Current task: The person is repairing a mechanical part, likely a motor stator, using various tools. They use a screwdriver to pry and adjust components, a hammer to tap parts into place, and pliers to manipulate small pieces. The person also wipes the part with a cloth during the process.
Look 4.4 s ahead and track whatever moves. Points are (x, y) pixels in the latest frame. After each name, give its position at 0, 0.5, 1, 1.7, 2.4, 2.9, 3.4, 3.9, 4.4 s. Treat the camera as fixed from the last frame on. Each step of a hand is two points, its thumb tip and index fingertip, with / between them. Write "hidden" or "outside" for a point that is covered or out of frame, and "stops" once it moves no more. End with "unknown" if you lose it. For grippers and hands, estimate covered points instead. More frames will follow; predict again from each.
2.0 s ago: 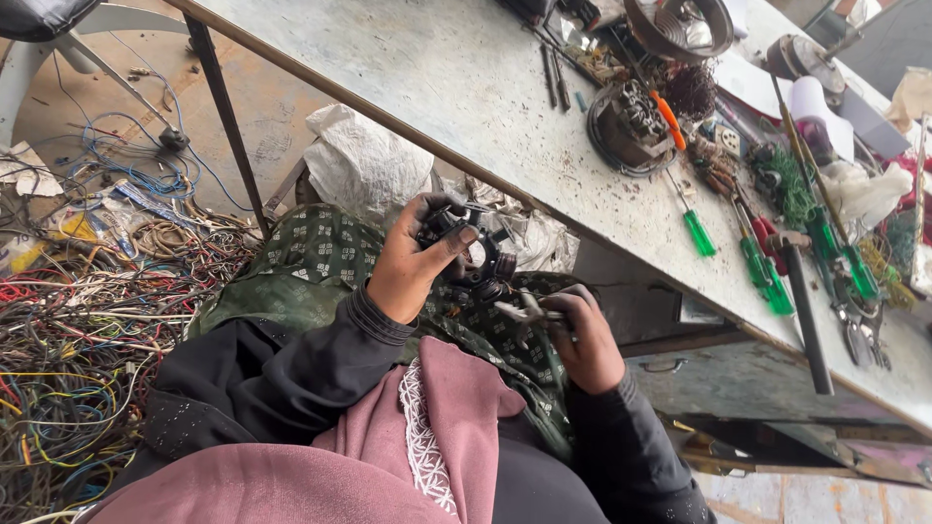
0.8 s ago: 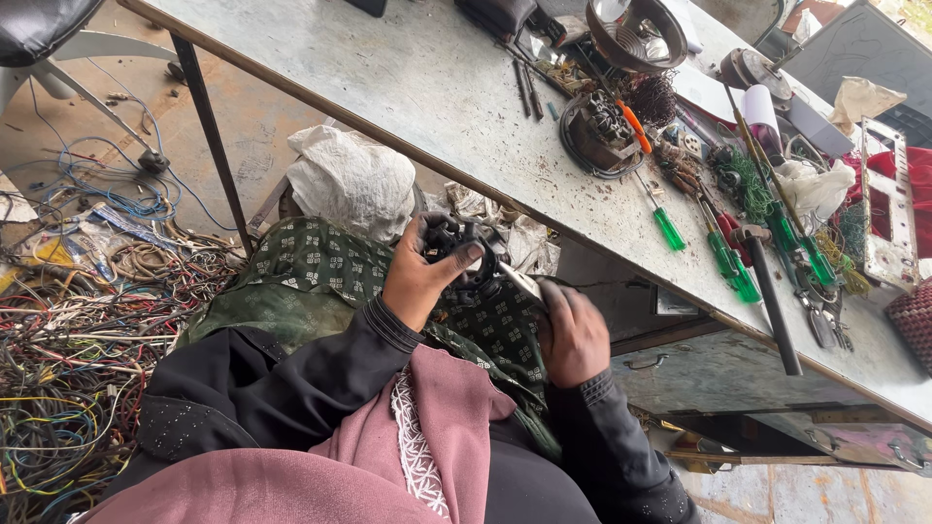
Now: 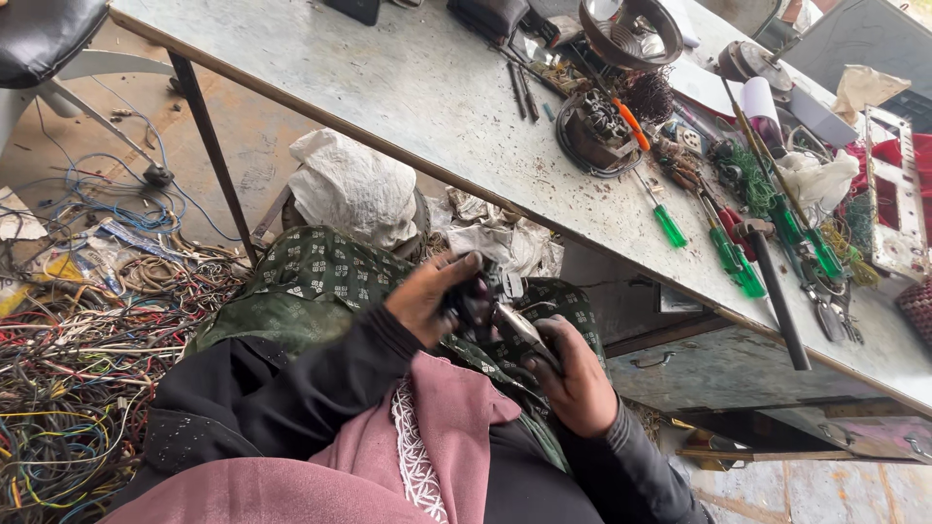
black motor stator: (473, 298) (492, 293) (566, 321) (567, 326) (524, 263) (579, 242) (496, 259) (502, 230) (491, 230)
long-nose pliers: (524, 332) (561, 309) (632, 322) (696, 346) (565, 412) (587, 396) (563, 400) (549, 360) (576, 364)
left hand: (473, 252)/(478, 263) (491, 255)/(494, 257) (565, 341)/(573, 303) (552, 344)/(567, 311) (530, 261)/(535, 233) (592, 217)/(593, 207) (504, 241)/(501, 226) (495, 204)/(494, 211) (490, 229)/(491, 204)
right hand: (529, 359)/(537, 326) (562, 327)/(577, 311) (630, 339)/(641, 340) (682, 373)/(693, 379) (574, 435)/(576, 427) (582, 412)/(593, 413) (571, 431)/(572, 419) (558, 388)/(564, 377) (585, 394)/(590, 361)

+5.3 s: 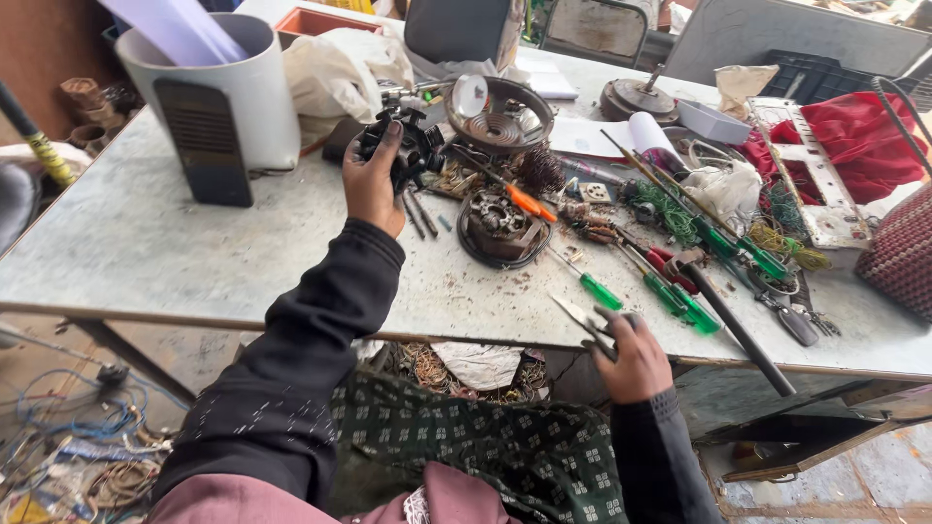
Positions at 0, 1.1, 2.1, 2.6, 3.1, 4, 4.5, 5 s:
black motor stator: (403, 146) (423, 201) stops
long-nose pliers: (587, 325) hidden (613, 287) stops
grey rusty motor stator: (501, 215) (498, 233) (482, 280) (493, 275) (492, 283) (492, 279) (491, 274) (500, 281)
claw hammer with black handle: (728, 317) (728, 317) (728, 317) (728, 317) (728, 317) (728, 317) (724, 328) (745, 329)
hexagonal metal base ringed with black cable: (504, 230) (503, 248) (483, 274) (496, 279) stops
left hand: (392, 129)/(377, 125) (487, 239)/(486, 198) (474, 321)/(487, 259) (484, 305)/(494, 279) (480, 308)/(494, 280) (467, 310)/(489, 278) (473, 309)/(490, 244) (481, 310)/(490, 251)
right hand: (594, 343)/(603, 307) (541, 240)/(549, 236) (518, 277)/(508, 252) (513, 309)/(501, 281) (509, 310)/(515, 299) (590, 315)/(605, 290) (730, 340)/(746, 330) (748, 329)/(750, 310)

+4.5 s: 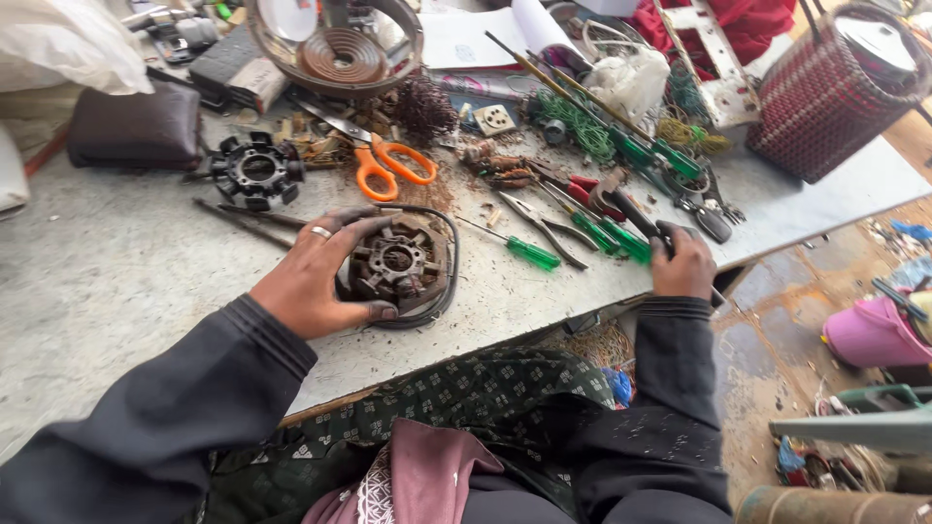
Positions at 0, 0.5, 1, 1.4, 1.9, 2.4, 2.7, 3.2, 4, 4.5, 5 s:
claw hammer with black handle: (648, 230) (668, 226) (556, 288) (512, 304) (619, 271) (619, 281) (621, 266) (689, 288) (555, 301) (526, 321) (527, 320)
right hand: (655, 241)/(668, 226) (670, 225)/(670, 204) (583, 330)/(577, 288) (549, 344)/(534, 307) (599, 329)/(604, 299) (563, 334)/(567, 296) (602, 336)/(612, 302) (596, 342)/(602, 316) (560, 354)/(573, 313) (537, 359)/(542, 321) (534, 360)/(542, 321)

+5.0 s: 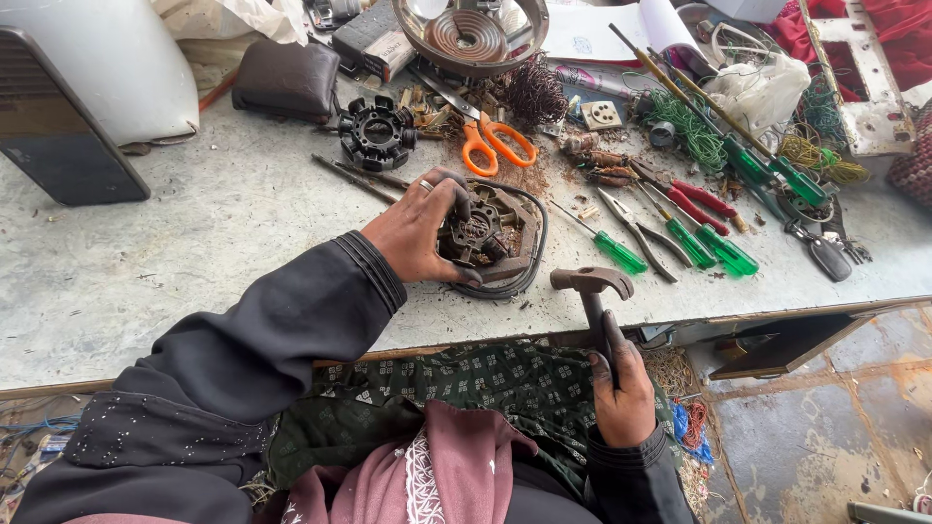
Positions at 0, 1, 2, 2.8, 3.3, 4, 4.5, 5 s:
grey rusty motor stator: (475, 229) (484, 224) (491, 213) (488, 216) (484, 219) (483, 214) (485, 212) (486, 194)
claw hammer with black handle: (596, 313) (597, 316) (595, 318) (706, 239) (766, 238) (575, 256) (594, 268) (603, 271)
left hand: (475, 285)/(460, 206) (474, 244)/(491, 197) (496, 252)/(497, 160) (490, 261)/(496, 170) (485, 260)/(494, 168) (488, 262)/(494, 167) (471, 256)/(484, 186) (503, 199)/(469, 182)
right hand: (596, 356)/(611, 318) (596, 355)/(609, 316) (595, 355)/(608, 313) (684, 303)/(712, 264) (708, 307)/(755, 264) (580, 294)/(587, 260) (594, 321)/(607, 285) (595, 316)/(612, 281)

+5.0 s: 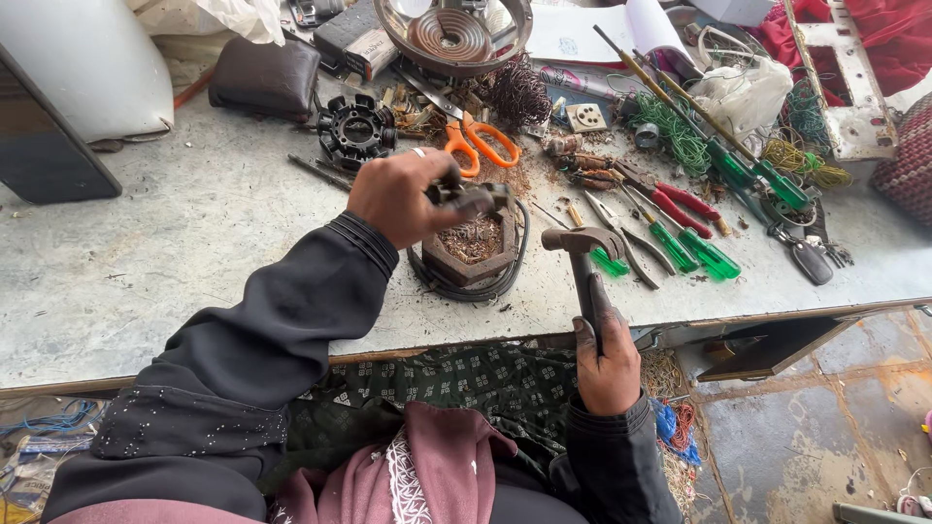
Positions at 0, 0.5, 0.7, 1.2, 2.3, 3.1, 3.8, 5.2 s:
claw hammer with black handle: (585, 277) (587, 276) (588, 275) (579, 271) (564, 233) stops
left hand: (485, 202)/(451, 183) (450, 160)/(446, 148) (448, 155)/(441, 146) (452, 174)/(449, 165) (463, 211)/(461, 163) (492, 265)/(492, 238) (493, 309)/(496, 288) (472, 259)/(481, 241)
right hand: (581, 320)/(597, 285) (581, 321)/(597, 285) (582, 323)/(597, 283) (581, 319)/(594, 278) (645, 219)/(644, 210) (532, 326)/(539, 302) (519, 320)/(536, 289) (565, 308)/(573, 293)

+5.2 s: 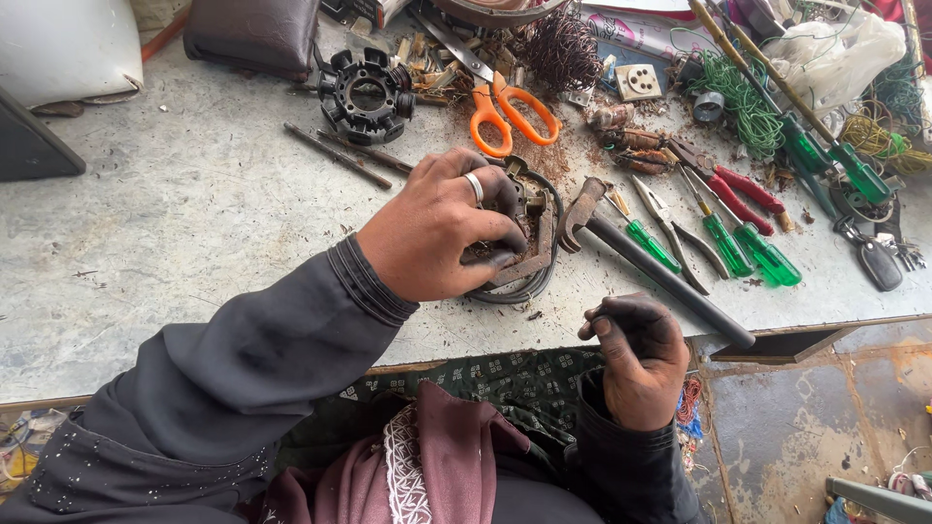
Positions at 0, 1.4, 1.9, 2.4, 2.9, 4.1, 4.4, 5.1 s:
claw hammer with black handle: (648, 266) (642, 267) (655, 295) (598, 291) (550, 296) (592, 309) (596, 300) (859, 370)
left hand: (501, 266)/(514, 246) (503, 190)/(508, 148) (490, 187)/(509, 149) (496, 188)/(506, 144) (499, 184)/(503, 133) (496, 185)/(510, 143) (496, 180)/(507, 136) (493, 184)/(504, 137)
right hand: (601, 324)/(613, 307) (659, 297)/(665, 271) (621, 326)/(632, 291) (599, 319)/(607, 275) (571, 342)/(574, 307) (615, 337)/(626, 312) (620, 331)/(626, 307) (689, 345)/(712, 319)

